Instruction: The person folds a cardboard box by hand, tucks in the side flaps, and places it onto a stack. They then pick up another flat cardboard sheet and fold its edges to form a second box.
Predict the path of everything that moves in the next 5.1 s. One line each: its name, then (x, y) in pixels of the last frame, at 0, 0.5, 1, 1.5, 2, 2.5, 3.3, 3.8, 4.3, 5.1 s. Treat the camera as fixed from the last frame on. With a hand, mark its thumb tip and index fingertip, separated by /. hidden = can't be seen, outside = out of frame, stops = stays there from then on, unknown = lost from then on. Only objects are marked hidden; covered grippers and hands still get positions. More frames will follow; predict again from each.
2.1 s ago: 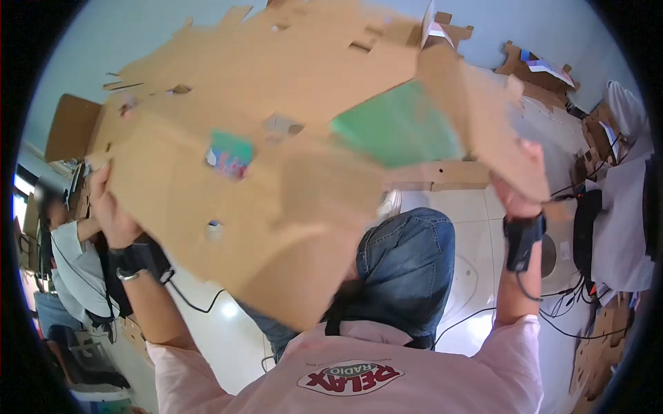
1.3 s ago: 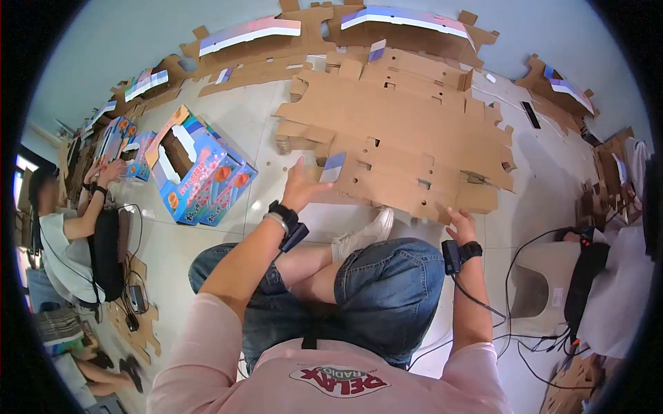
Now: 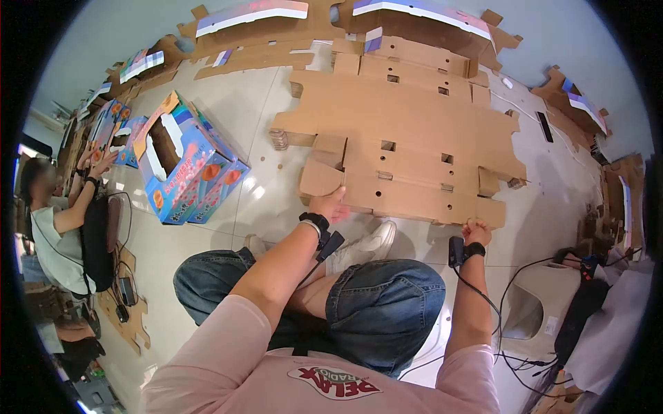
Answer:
flattened brown cardboard sheet: (404, 122) (408, 121) (406, 120) (402, 120) (462, 136) stops
colorful peach-print cardboard box: (178, 157) (178, 157) (178, 157) (178, 157) (178, 157) (174, 150) (368, 80) (338, 82) (421, 72) (433, 83)
left hand: (343, 185)/(343, 198) (358, 142)/(347, 122) (355, 181)/(338, 145) (332, 211)/(332, 161) (286, 201)/(267, 155) (195, 185)/(181, 149) (365, 122)/(385, 95) (340, 133)/(353, 99) (411, 110)/(440, 94) (412, 107)/(439, 101)
right hand: (469, 219)/(475, 220) (494, 167)/(515, 159) (470, 189)/(490, 182) (464, 192)/(484, 184) (459, 195)/(464, 192) (357, 208)/(367, 191) (361, 198)/(375, 183) (363, 189)/(381, 171) (366, 181)/(397, 171) (346, 190)/(366, 173)

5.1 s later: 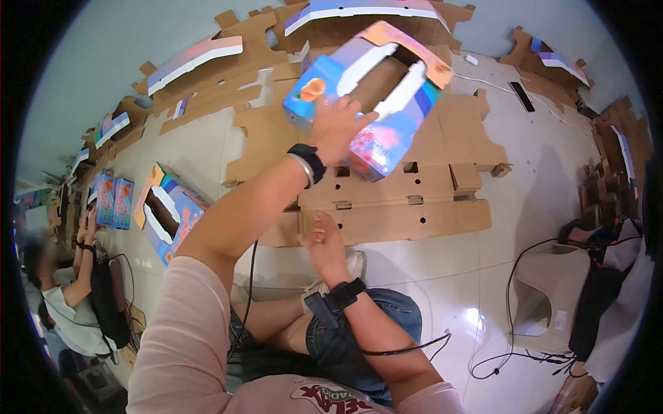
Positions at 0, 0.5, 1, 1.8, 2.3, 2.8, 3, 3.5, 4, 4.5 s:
colorful peach-print cardboard box: (371, 95) (317, 102) (371, 101) (355, 138) (316, 160) (318, 172) (296, 181) (276, 193) (255, 224) (220, 284)
left hand: (348, 132)/(377, 117) (320, 160)/(323, 116) (363, 149)/(378, 115) (335, 175)/(364, 125) (251, 223)/(264, 215) (273, 239)/(275, 215) (250, 253)/(248, 224) (243, 259)/(259, 250) (219, 296)/(232, 283) (202, 350)/(212, 340)
right hand: (299, 236)/(318, 213) (300, 240)/(315, 219) (294, 242)/(308, 220) (370, 212)/(363, 207) (397, 196)/(378, 187) (360, 219)/(374, 213) (346, 234)/(362, 227) (328, 237)/(329, 231) (318, 292)/(326, 257) (295, 398)/(314, 334)

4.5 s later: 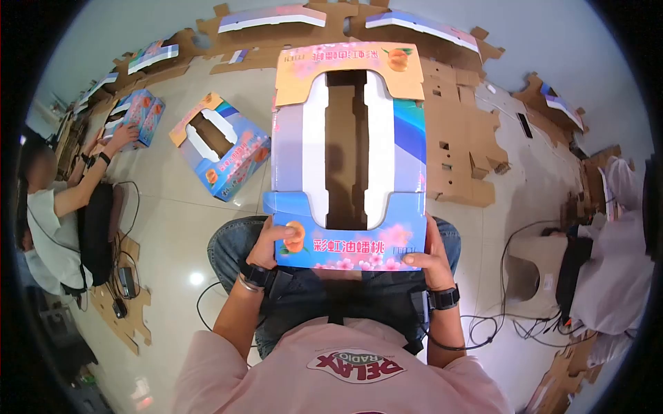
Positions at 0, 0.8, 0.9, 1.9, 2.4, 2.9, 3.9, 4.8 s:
colorful peach-print cardboard box: (349, 157) (364, 174) (366, 174) (402, 173) (393, 182) (384, 187) (379, 183) (386, 190)
left hand: (290, 231)/(298, 225) (293, 239)/(301, 230) (292, 239)/(301, 233) (419, 264)/(417, 226) (422, 278)/(405, 259) (418, 269)/(399, 262) (413, 275)/(394, 269) (319, 263)/(317, 235)
right hand: (407, 258)/(417, 207) (419, 244)/(434, 211) (417, 248)/(436, 211) (399, 276)/(435, 231) (391, 292)/(434, 245) (391, 292)/(433, 242) (384, 294)/(430, 244) (435, 284)/(436, 247)

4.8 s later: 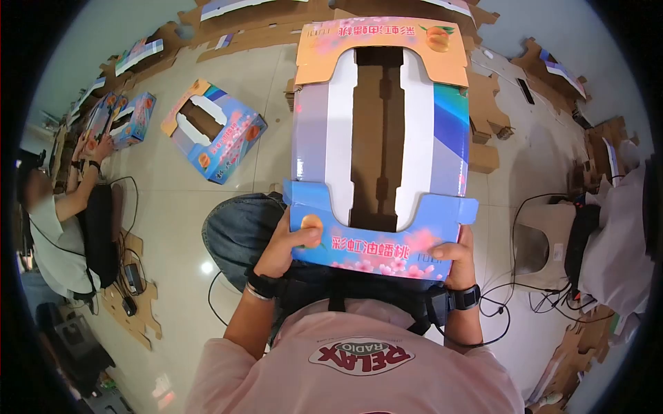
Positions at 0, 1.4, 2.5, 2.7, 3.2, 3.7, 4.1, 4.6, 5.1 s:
colorful peach-print cardboard box: (378, 150) (385, 144) (356, 144) (319, 136) (282, 136) (259, 107) (276, 112) (346, 116) (342, 161)
left hand: (312, 233)/(310, 204) (314, 278)/(320, 210) (301, 215)/(313, 187) (272, 191)/(284, 170) (243, 186)/(254, 169) (250, 173)/(256, 154) (292, 203)/(287, 172) (223, 207)/(218, 184) (224, 219)/(236, 195)
right hand: (438, 249)/(437, 209) (311, 250)/(319, 230) (314, 306)/(313, 297) (341, 354)/(341, 329) (385, 284)/(386, 272) (346, 351)/(319, 314) (375, 228)/(356, 201) (479, 193)/(462, 173) (483, 176)/(467, 167)

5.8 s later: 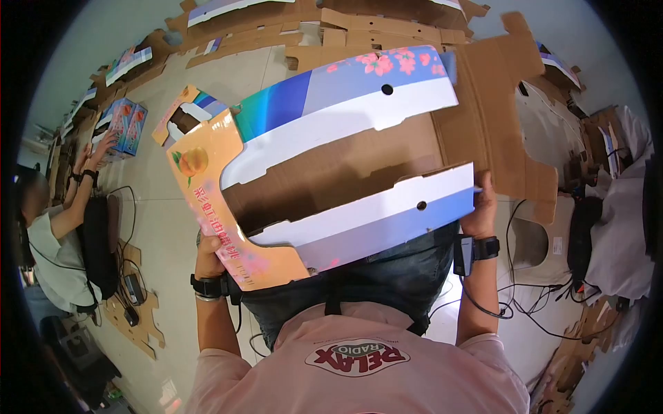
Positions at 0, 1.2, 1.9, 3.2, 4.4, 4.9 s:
colorful peach-print cardboard box: (331, 168) (324, 159) (340, 144) (353, 137) stops
left hand: (213, 241)/(223, 214) (214, 232)/(231, 215) (289, 226)/(295, 203) (398, 215)/(393, 184) (393, 245)/(382, 235) (390, 249)/(379, 239)
right hand: (488, 173)/(467, 166) (492, 192)/(445, 169) (354, 256)/(365, 204) (375, 259)/(385, 200) (356, 274)/(379, 216) (354, 276)/(370, 223)

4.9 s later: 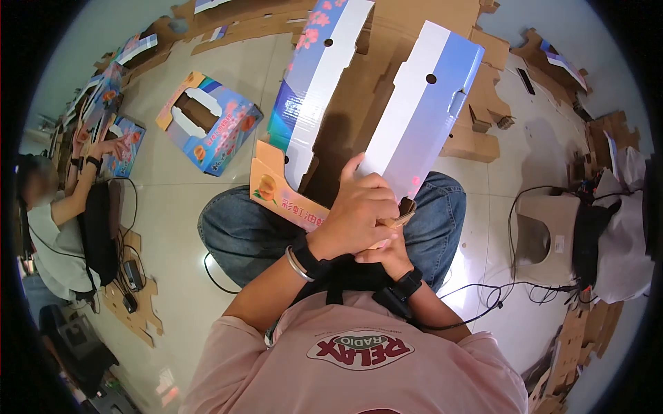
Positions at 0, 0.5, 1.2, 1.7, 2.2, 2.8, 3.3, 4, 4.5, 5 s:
colorful peach-print cardboard box: (357, 119) (357, 118) (346, 124) (336, 116) (343, 127) (333, 124) (344, 149) (357, 156) (353, 149) (336, 115)
left hand: (396, 232)/(385, 222) (363, 198)/(365, 173) (270, 198)/(280, 168) (277, 201)/(279, 166) (280, 204)/(284, 166) (278, 213)/(282, 172) (254, 170)/(289, 171) (303, 163)/(309, 174) (292, 174)/(309, 164) (348, 166)/(356, 157)
right hand: (357, 261)/(375, 208) (366, 251)/(382, 198) (398, 236)/(401, 178) (405, 183)/(418, 144) (403, 174)/(412, 155) (259, 190)/(273, 168) (260, 204)/(269, 183) (263, 236)/(272, 215) (292, 300)/(288, 287) (481, 234)/(480, 206)

